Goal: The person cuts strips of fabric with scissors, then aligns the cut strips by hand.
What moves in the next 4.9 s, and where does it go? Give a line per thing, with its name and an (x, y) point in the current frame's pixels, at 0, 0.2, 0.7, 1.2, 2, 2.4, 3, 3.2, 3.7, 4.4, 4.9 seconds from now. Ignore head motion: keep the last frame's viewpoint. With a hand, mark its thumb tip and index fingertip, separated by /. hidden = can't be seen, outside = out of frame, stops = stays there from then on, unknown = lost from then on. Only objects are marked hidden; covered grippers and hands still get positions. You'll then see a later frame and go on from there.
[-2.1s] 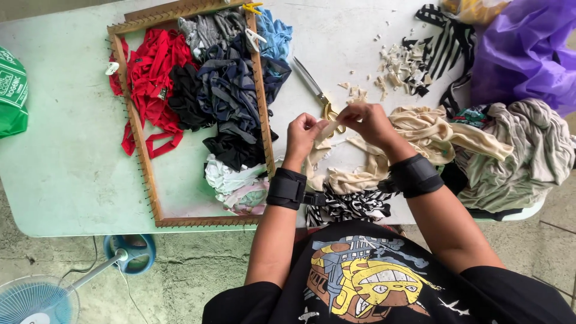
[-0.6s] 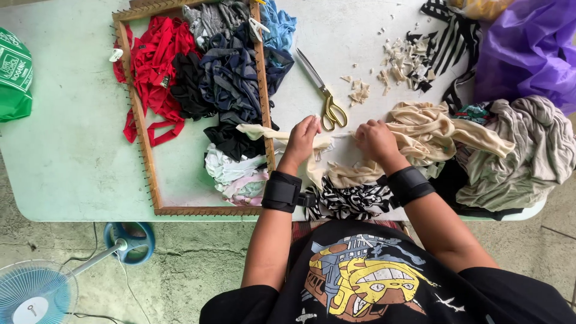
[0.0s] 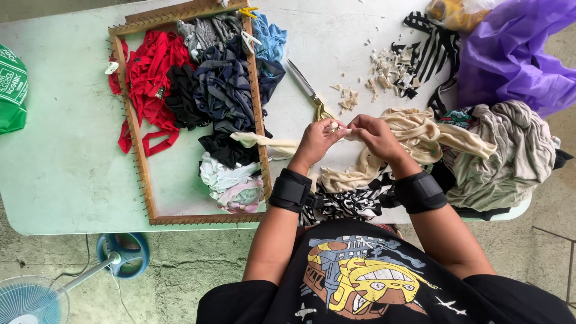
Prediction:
long cream fabric strip: (337, 131) (343, 132) (342, 127) (352, 127) (348, 127) (347, 129) (351, 129) (349, 129) (339, 132) (346, 133) (349, 135)
left hand: (347, 131)/(345, 129) (342, 124)/(334, 130) (335, 138)/(330, 107) (342, 130)/(344, 128) (345, 124)/(347, 127) (346, 127)/(342, 127) (351, 130)/(349, 128) (346, 126)/(342, 125) (337, 124)/(338, 124) (341, 129)/(341, 126) (346, 135)/(347, 132)
right hand: (352, 129)/(351, 132) (355, 126)/(352, 129) (355, 115)/(350, 118) (365, 113)/(360, 116) (348, 126)/(349, 125) (351, 126)/(350, 123) (353, 119)/(351, 121) (349, 122)/(348, 121) (342, 133)/(345, 125) (350, 128)/(351, 129) (347, 130)/(349, 122)

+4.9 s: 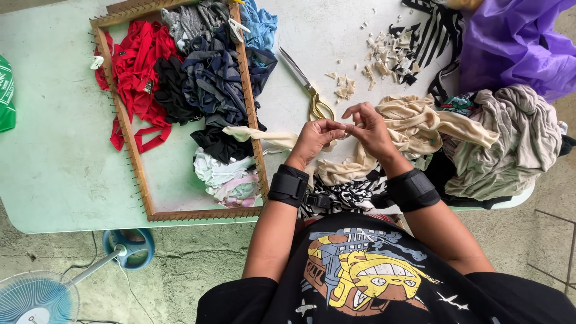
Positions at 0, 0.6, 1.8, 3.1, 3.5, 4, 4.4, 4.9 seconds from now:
long cream fabric strip: (346, 131) (343, 131) (337, 127) (344, 129) (344, 133) (339, 136) (329, 142) (324, 154)
left hand: (342, 132)/(343, 128) (341, 129)/(340, 128) (337, 120)/(340, 124) (343, 119)/(341, 122) (338, 130)/(332, 134) (337, 135)/(340, 137) (326, 140)/(326, 144) (322, 153)/(319, 151)
right hand: (343, 126)/(344, 117) (342, 123)/(346, 120) (344, 132)/(342, 120) (340, 129)/(336, 136) (344, 134)/(348, 141) (339, 136)/(343, 139) (333, 143)/(334, 145) (326, 124)/(333, 111)

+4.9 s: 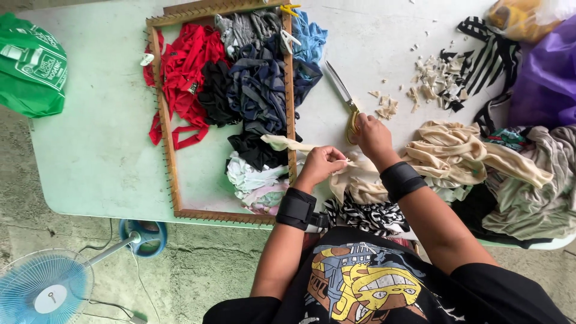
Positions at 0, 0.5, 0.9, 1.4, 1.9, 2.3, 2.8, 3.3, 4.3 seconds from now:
long cream fabric strip: (347, 164) (347, 128) (365, 129) (367, 131) (368, 134) (373, 139) (374, 139) (366, 127) (353, 157)
gold-handled scissors: (351, 104) (380, 107) (392, 139) (390, 142) (402, 125) (392, 103) (394, 104) (381, 143) (384, 142)
left hand: (345, 163)/(343, 161) (338, 124)/(337, 125) (363, 113)/(360, 112) (365, 119)/(364, 116) (363, 125)/(363, 120) (373, 138)/(386, 124) (371, 138)/(369, 136) (360, 123)/(360, 121) (349, 165)/(346, 168)
right hand: (352, 134)/(361, 122) (385, 142)/(391, 109) (393, 176)/(395, 143) (387, 172)/(391, 145) (396, 153)/(400, 133) (376, 134)/(388, 111) (379, 136)/(396, 113) (378, 175)/(384, 147) (383, 166)/(387, 140)

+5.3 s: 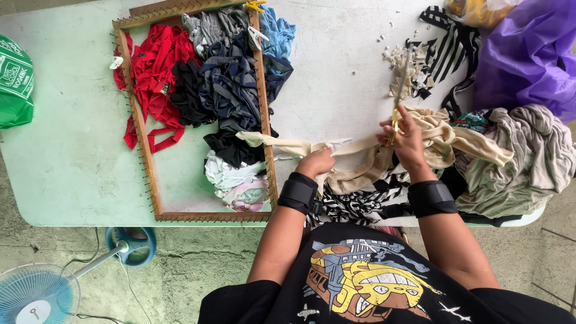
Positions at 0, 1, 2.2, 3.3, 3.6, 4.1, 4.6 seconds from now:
long cream fabric strip: (338, 149) (340, 148) (340, 149) (352, 133) (347, 135) (346, 132) (351, 132)
gold-handled scissors: (396, 108) (368, 89) (367, 89) (408, 88) stops
left hand: (328, 159)/(331, 150) (331, 155)/(333, 150) (331, 157)/(338, 144) (353, 132)/(343, 121) (342, 144)/(333, 147) (307, 139)/(299, 148) (343, 145)/(344, 146)
right hand: (387, 127)/(400, 103) (367, 116)/(373, 95) (365, 116)/(372, 92) (356, 139)/(339, 106) (359, 134)/(358, 129) (404, 125)/(402, 122) (341, 153)/(333, 123)

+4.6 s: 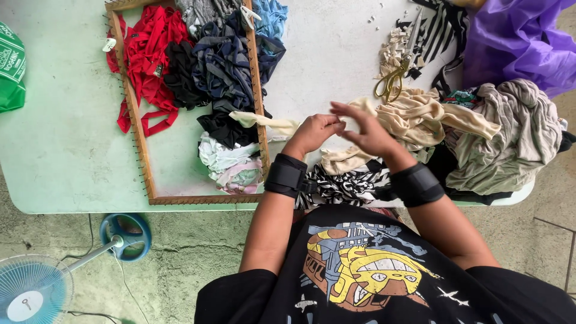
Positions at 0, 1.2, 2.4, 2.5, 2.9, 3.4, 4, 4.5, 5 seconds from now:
long cream fabric strip: (351, 112) (336, 112) (367, 117) (377, 106) (366, 116) (338, 128) (332, 126) (335, 128) (336, 133)
left hand: (343, 126)/(343, 128) (334, 131)/(336, 121) (367, 135)/(368, 129) (351, 126)/(351, 129) (298, 124)/(303, 122) (333, 126)/(337, 124) (322, 120)/(323, 126) (303, 118)/(305, 127) (264, 137)/(240, 118)
right hand: (341, 133)/(333, 103) (347, 129)/(340, 92) (387, 108)/(383, 107) (414, 90)/(413, 90) (434, 106)/(437, 106) (334, 134)/(319, 107) (329, 133)/(325, 115) (331, 130)/(330, 126) (334, 136)/(332, 132)

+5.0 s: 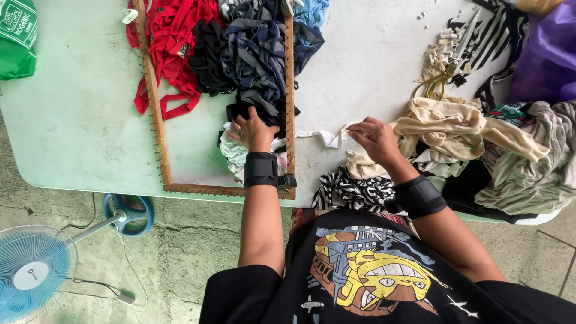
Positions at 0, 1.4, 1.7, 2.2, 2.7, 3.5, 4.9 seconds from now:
long cream fabric strip: (353, 131) (403, 132) (406, 130) (374, 131) (403, 115) (431, 122) (443, 112)
wooden loom frame with nails: (220, 83) (247, 83) (256, 78) (314, 72) (377, 76) (346, 84) (355, 77)
bunched cream fabric: (448, 126) (448, 126) (448, 126) (448, 126) (448, 126) (475, 106) (475, 92)
left hand: (277, 129)/(253, 107) (202, 105)/(170, 112) (206, 104)/(170, 112) (246, 86)/(211, 86) (294, 100)/(264, 90) (265, 106)/(255, 98) (269, 102)/(260, 98)
right hand: (350, 134)/(349, 130) (319, 125)/(321, 112) (332, 122)/(333, 110) (385, 123)/(389, 105) (434, 120)/(433, 107) (431, 127)/(440, 117) (480, 74)/(491, 69)

